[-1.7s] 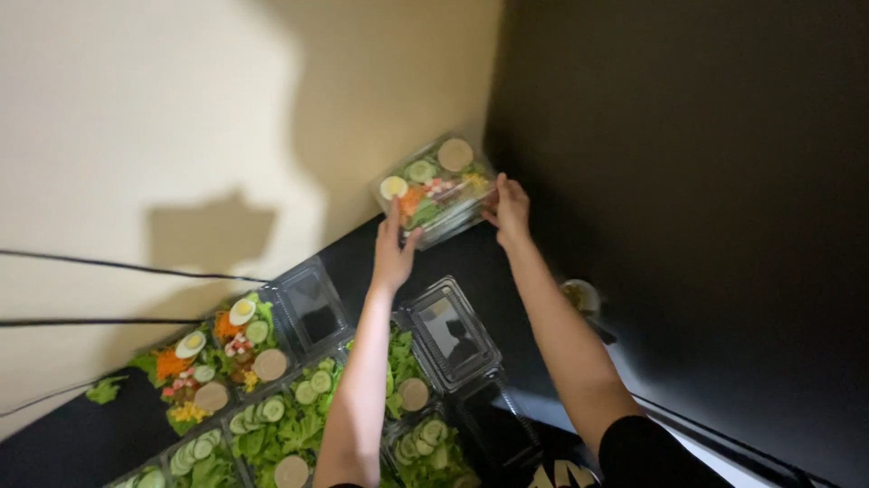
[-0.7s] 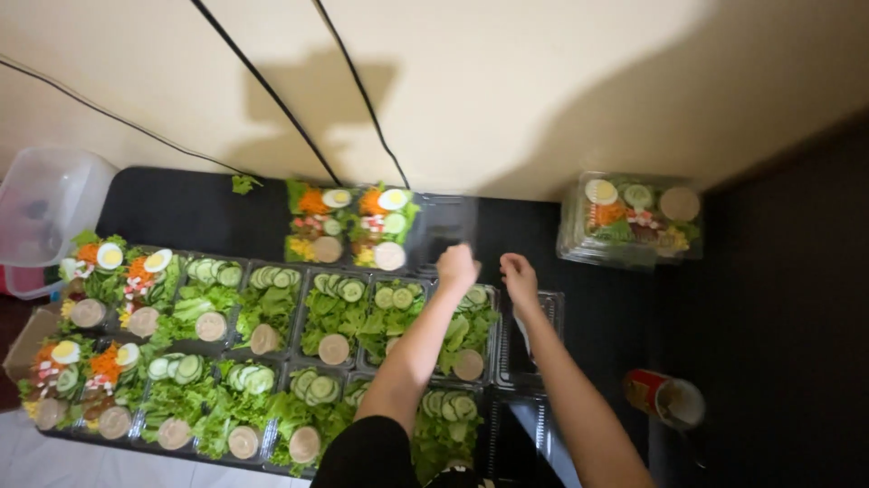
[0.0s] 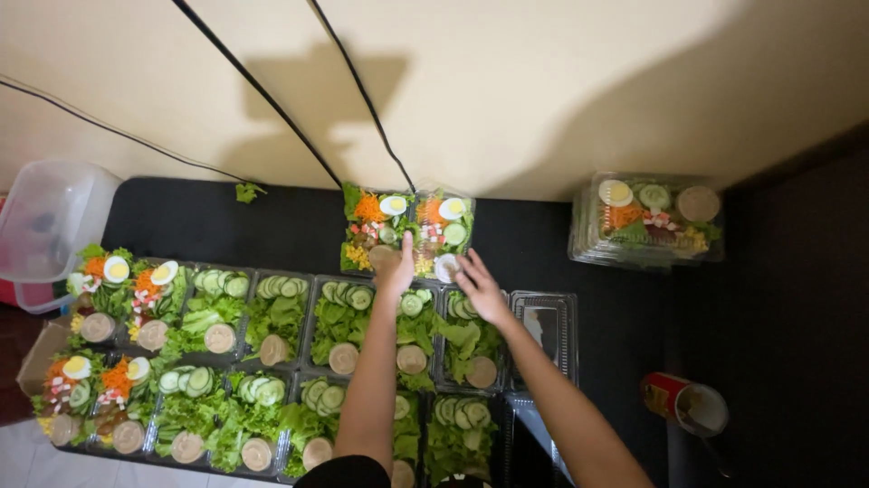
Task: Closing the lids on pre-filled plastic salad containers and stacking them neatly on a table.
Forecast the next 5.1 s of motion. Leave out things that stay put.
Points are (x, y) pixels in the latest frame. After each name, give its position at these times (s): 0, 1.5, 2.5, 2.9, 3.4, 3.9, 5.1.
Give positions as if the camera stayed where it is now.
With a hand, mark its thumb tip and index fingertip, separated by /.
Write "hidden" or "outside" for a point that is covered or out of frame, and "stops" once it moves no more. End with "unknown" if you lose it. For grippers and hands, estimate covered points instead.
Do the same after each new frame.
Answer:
clear salad container with egg: (443, 236) outside outside (617, 484) outside outside (663, 193)
left hand: (416, 231)/(409, 256) outside/(686, 486) (636, 439)/(639, 429) (625, 429)/(632, 430) (590, 475)/(656, 455) (591, 462)/(659, 445) (659, 187)/(622, 166)
right hand: (459, 275)/(458, 257) outside outside outside outside outside outside/(673, 481)

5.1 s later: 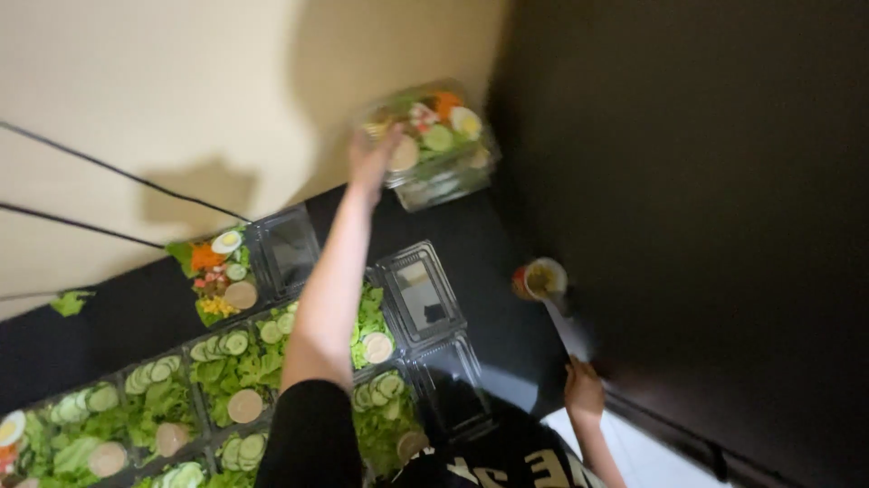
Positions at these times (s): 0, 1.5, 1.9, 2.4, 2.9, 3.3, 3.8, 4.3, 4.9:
clear salad container with egg: (426, 130) (451, 124) stops
clear salad container with egg: (221, 274) (273, 240) (286, 247) (298, 237) (308, 244) (305, 243) (304, 248) stops
left hand: (399, 129)/(376, 123) (257, 257)/(256, 261) (281, 267)/(259, 275) (267, 265)/(251, 230) (282, 263)/(277, 221) (283, 244)/(270, 231) (282, 242)/(271, 224) (286, 237)/(280, 223) (302, 232)/(303, 220)
right hand: (571, 368)/(572, 355) (326, 226)/(323, 224) (288, 211)/(313, 206) (326, 238)/(346, 210) (337, 192)/(328, 180) (333, 214)/(321, 212) (332, 222)/(320, 214) (345, 212)/(321, 204) (335, 217)/(333, 211)

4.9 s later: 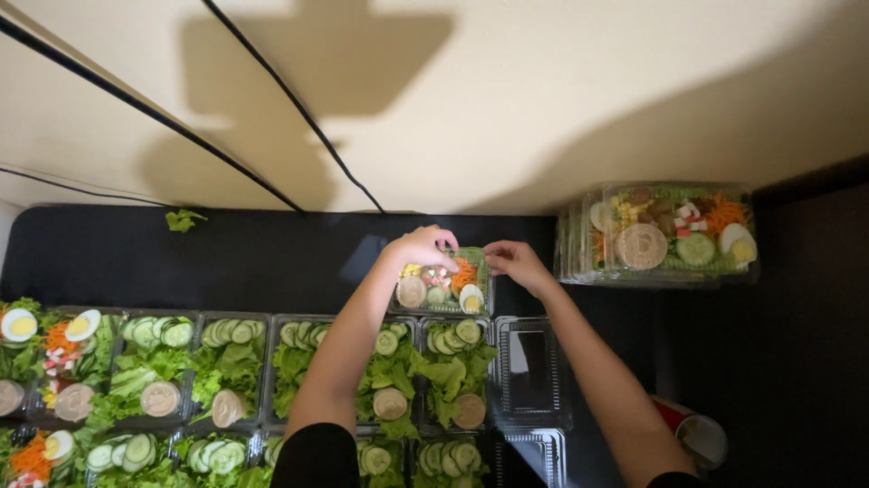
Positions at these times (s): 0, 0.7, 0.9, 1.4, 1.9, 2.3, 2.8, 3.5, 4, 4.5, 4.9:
clear salad container with egg: (441, 282) (442, 282) (444, 282) (437, 281) (439, 281) (438, 283) (439, 279) (445, 267) (447, 267) (475, 243) (472, 226)
left hand: (456, 270)/(456, 252) (468, 278)/(473, 248) (467, 271)/(461, 245) (395, 251)/(399, 245) (406, 249)/(401, 255) (394, 257)/(391, 255) (393, 250)/(394, 245) (416, 306)/(413, 235) (412, 309)/(409, 241) (430, 322)/(408, 276) outside
right hand: (486, 260)/(484, 250) (485, 259)/(488, 246) (484, 256)/(486, 246) (484, 253)/(483, 247) (485, 252)/(483, 246) (487, 253)/(483, 245) (490, 257)/(487, 251) (495, 301)/(491, 236) (493, 312)/(493, 236) (438, 308)/(433, 279) (450, 278)/(450, 270)

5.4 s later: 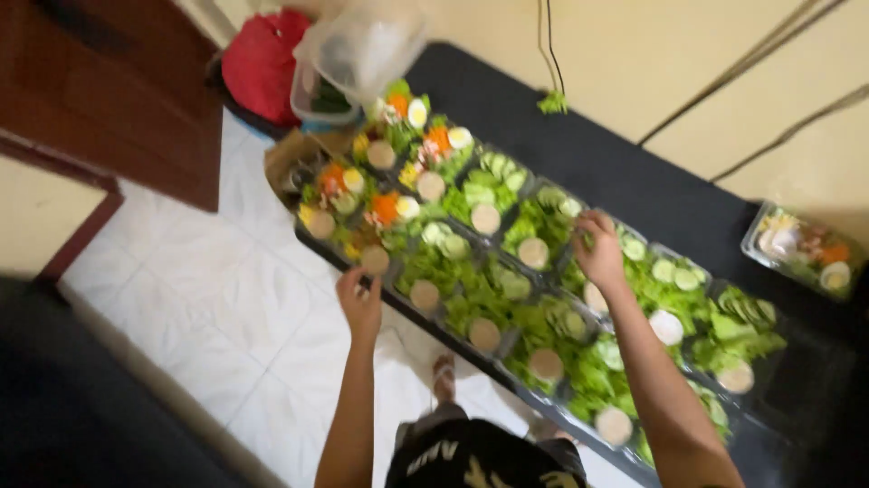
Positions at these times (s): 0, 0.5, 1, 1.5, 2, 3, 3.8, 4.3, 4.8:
loose lettuce leaf: (553, 102) (542, 101) (530, 97) (538, 178) (517, 222) hidden hidden hidden hidden
clear container of lettuce and cucumber: (434, 266) (434, 266) (434, 266) (434, 266) (434, 266) (434, 266) (440, 263) (443, 265) (487, 296)
left hand: (376, 281)/(366, 270) (307, 363)/(295, 353) (332, 387)/(325, 381) (344, 394)/(337, 391) (289, 237)/(283, 224) (331, 241)/(332, 234) (384, 279)/(391, 275) (379, 276)/(397, 263) (375, 288)/(392, 269)
right hand: (576, 235)/(574, 224) (533, 115)/(533, 111) (517, 103)/(516, 91) (534, 171)/(530, 168) (503, 212)/(511, 204) (382, 292)/(386, 302) (428, 294)/(432, 305) (440, 301)/(445, 310) (479, 334)/(480, 339)

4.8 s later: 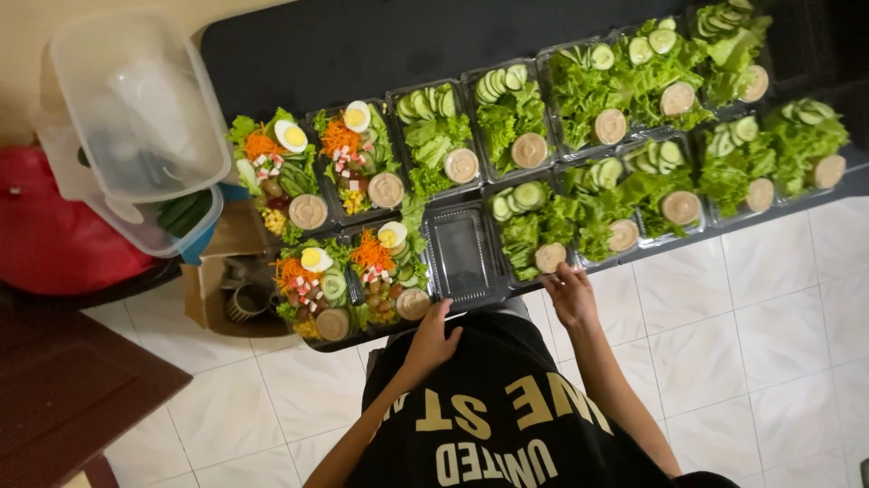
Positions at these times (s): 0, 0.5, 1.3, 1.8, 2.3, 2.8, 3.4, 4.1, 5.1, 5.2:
clear salad container with egg: (391, 274) (391, 274) (399, 282) (420, 277) (423, 273) (414, 272) stops
left hand: (460, 329)/(450, 298) (416, 280)/(424, 263) (423, 238)/(420, 244) (431, 243)/(422, 247) (412, 235)/(434, 222) (371, 276)/(378, 246) (353, 260)/(359, 240) (346, 280)/(350, 267) (367, 276)/(362, 262) (367, 269)/(363, 264)
right hand: (562, 264)/(566, 266) (514, 305)/(516, 309) (501, 302)/(504, 306) (529, 276)/(532, 279) (507, 297)/(521, 289) (471, 314)/(477, 304) (426, 331)/(432, 322) (447, 323)/(456, 314) stops

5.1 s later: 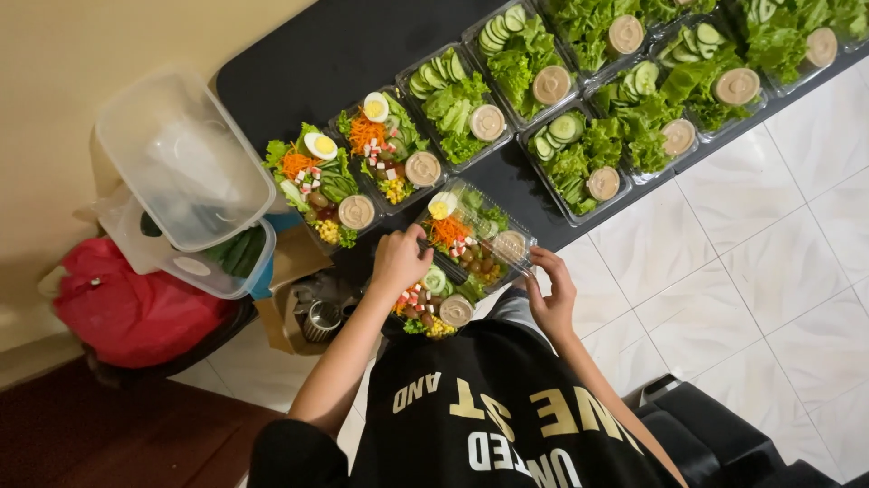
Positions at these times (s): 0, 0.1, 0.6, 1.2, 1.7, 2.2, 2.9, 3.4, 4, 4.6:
clear salad container with egg: (474, 239) (473, 238) (468, 239) (475, 238) (478, 233) (509, 228) (510, 209) (322, 46) (317, 39) (300, 32)
left hand: (431, 253)/(424, 241) (429, 247)/(425, 243) (401, 207)/(409, 209) (446, 207)/(441, 206) (444, 220)/(428, 206) (453, 235)/(453, 201) (444, 237)/(476, 141) (301, 118)/(244, 41) (300, 95)/(249, 30) (301, 266)/(282, 268)
right hand: (527, 271)/(531, 260) (527, 271)/(531, 260) (493, 299)/(498, 283) (509, 278)/(525, 261) (501, 275)/(514, 270) (549, 275)/(560, 252) (588, 200)/(576, 201) outside outside (478, 216)/(484, 191)

